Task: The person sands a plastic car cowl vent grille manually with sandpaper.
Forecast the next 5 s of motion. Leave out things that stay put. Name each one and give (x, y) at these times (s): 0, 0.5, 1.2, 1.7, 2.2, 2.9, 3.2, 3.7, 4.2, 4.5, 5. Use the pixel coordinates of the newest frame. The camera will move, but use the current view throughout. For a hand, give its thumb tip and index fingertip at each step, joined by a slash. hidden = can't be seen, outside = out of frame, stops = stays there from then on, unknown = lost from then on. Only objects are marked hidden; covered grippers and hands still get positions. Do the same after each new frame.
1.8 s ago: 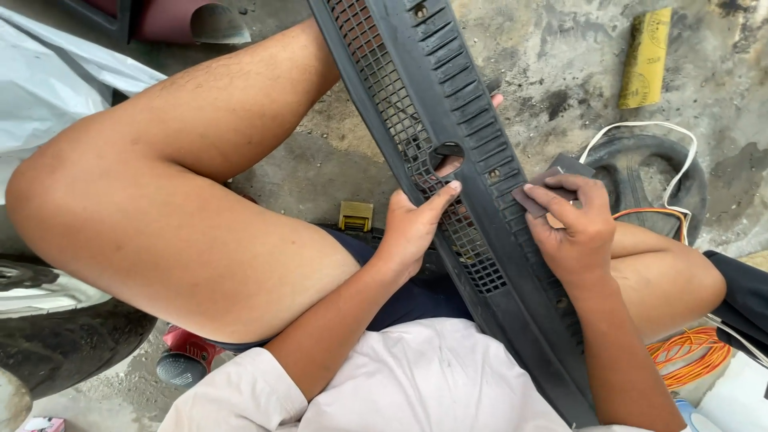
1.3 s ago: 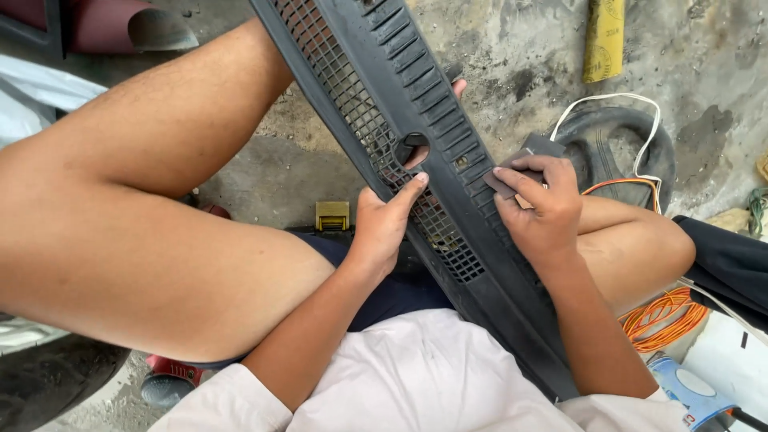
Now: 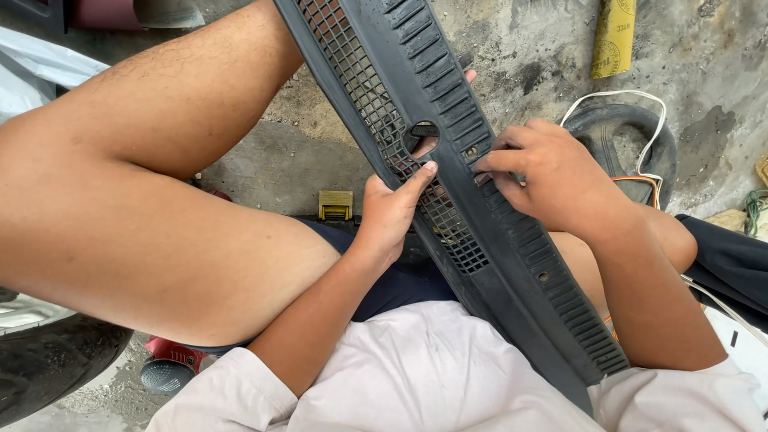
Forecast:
small folded dark sandpaper piece: (485, 173) (506, 168) (508, 165) (509, 151) (499, 160) (508, 164) (498, 170) (488, 173) (559, 157) (509, 175) (479, 125)
left hand: (428, 171)/(430, 165) (432, 173)/(436, 157) (427, 171)/(430, 159) (433, 173)/(436, 159) (431, 174)/(432, 168) (430, 173)/(433, 164) (429, 175)/(432, 156) (429, 172)/(432, 162) (431, 175)/(434, 152) (444, 161)/(426, 151) (436, 167)/(417, 155)
right hand: (502, 179)/(484, 171) (506, 177)/(498, 165) (495, 175)/(494, 161) (503, 175)/(506, 160) (500, 182)/(496, 165) (509, 176)/(510, 163) (501, 179)/(502, 166) (495, 181)/(497, 163) (562, 171)/(562, 147) (521, 182)/(499, 165) (497, 149)/(483, 117)

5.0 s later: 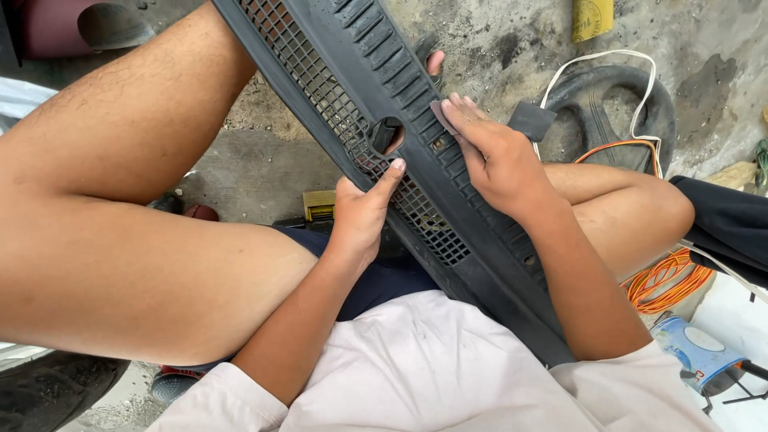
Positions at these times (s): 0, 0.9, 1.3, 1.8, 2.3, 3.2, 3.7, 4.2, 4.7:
small folded dark sandpaper piece: (445, 116) (471, 163) (471, 168) (483, 158) (522, 140) (531, 151) (515, 158) (516, 171) (523, 188)
right hand: (467, 139)/(447, 109) (493, 177)/(468, 150) (491, 168)/(465, 156) (493, 163)/(473, 154) (531, 149)/(508, 134) (538, 157)/(522, 144) (521, 163)/(519, 152) (488, 175)/(504, 158) (492, 188)/(503, 181)

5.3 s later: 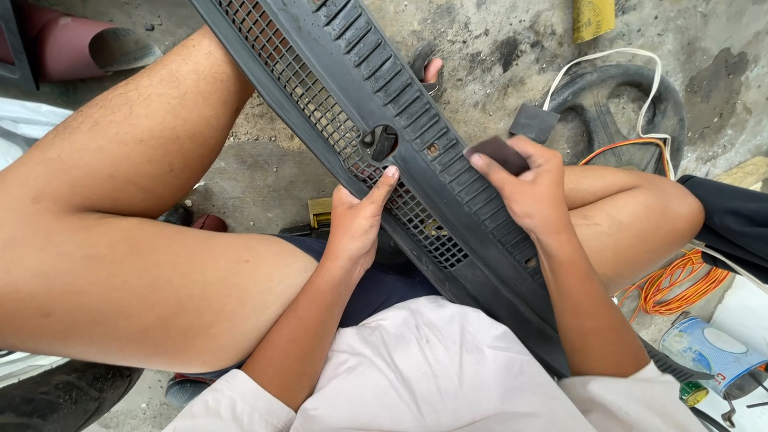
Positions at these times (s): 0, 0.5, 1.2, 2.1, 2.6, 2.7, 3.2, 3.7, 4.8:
black plastic cowl vent grille: (412, 163) (413, 166) (409, 165) (408, 164) (410, 164) (413, 166) (408, 165) (408, 167) (431, 195)
small folded dark sandpaper piece: (498, 156) (499, 159) (516, 181) (453, 91) (486, 194) (521, 204) (480, 171) (463, 172) (461, 202)
left hand: (399, 170)/(391, 161) (400, 171)/(389, 162) (396, 174)/(379, 163) (386, 174)/(387, 166) (399, 172)/(386, 164) (400, 173)/(388, 164) (396, 171)/(385, 168) (397, 164)/(385, 175) (424, 204)/(396, 178)
right hand: (473, 163)/(483, 158) (474, 160)/(483, 161) (482, 176)/(492, 178) (436, 102)/(440, 98) (511, 195)/(478, 180) (539, 211)/(510, 190) (486, 172)/(457, 172) (479, 167)/(448, 169) (484, 195)/(451, 190)

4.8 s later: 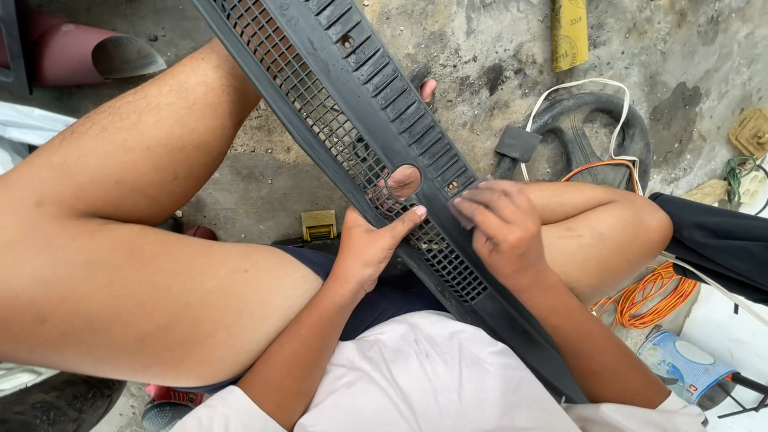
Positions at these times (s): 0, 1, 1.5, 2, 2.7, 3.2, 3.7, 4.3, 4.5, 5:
small folded dark sandpaper piece: (464, 209) (470, 199) (475, 187) (489, 181) (511, 171) (471, 184) (465, 199) (461, 210) (468, 202) (465, 213)
right hand: (488, 203)/(456, 197) (482, 187)/(457, 196) (486, 180)/(462, 191) (492, 183)/(470, 188) (525, 176)/(504, 169) (488, 188)/(470, 183) (483, 196)/(466, 193) (460, 196)/(457, 206) (467, 187)/(462, 198) (464, 198)/(455, 204)

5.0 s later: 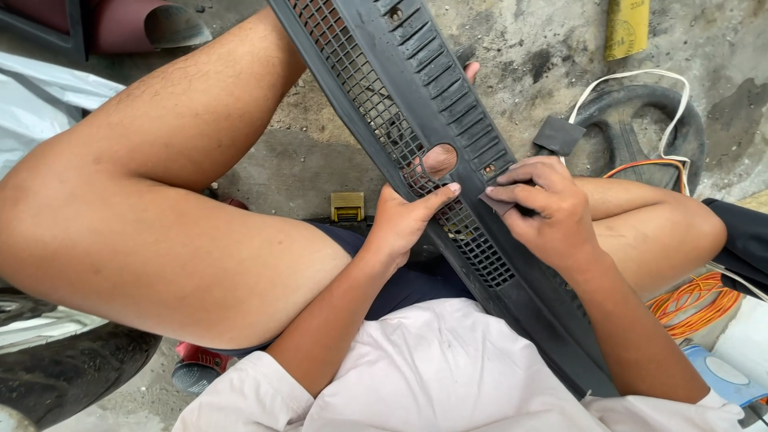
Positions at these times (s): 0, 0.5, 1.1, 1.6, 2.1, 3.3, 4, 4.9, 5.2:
small folded dark sandpaper piece: (500, 200) (497, 200) (513, 184) (509, 189) (512, 189) (502, 197) (559, 163) (528, 194) (515, 201)
right hand: (500, 185)/(491, 190) (502, 182)/(488, 188) (511, 178)/(499, 183) (514, 178)/(496, 181) (513, 182)/(499, 182) (508, 180)/(502, 184) (553, 161)/(538, 162) (522, 183)/(517, 188) (517, 186)/(516, 193)

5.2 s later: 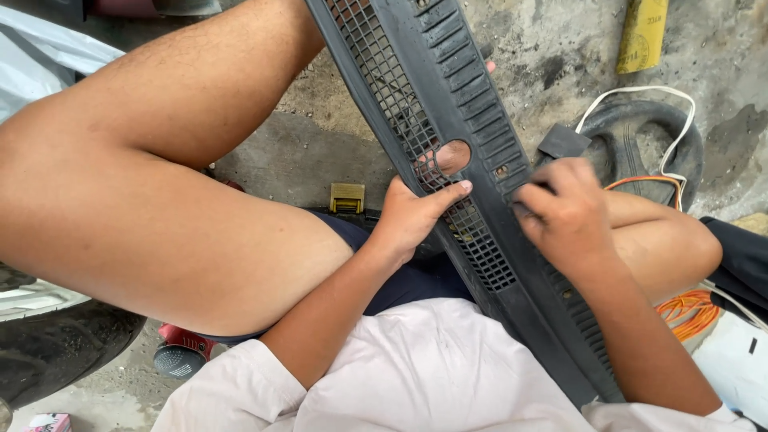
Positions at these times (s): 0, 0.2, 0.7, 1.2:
black plastic cowl vent grille: (479, 181) (479, 183) (475, 183) (479, 202)
small folded dark sandpaper piece: (523, 205) (532, 202) (568, 157) (537, 198)
left hand: (471, 189)/(453, 166) (471, 189)/(455, 167) (450, 181)/(448, 170) (440, 163)/(429, 160)
right hand: (526, 190)/(526, 197) (531, 187)/(527, 197) (575, 174)/(573, 153) (546, 202)/(533, 201)

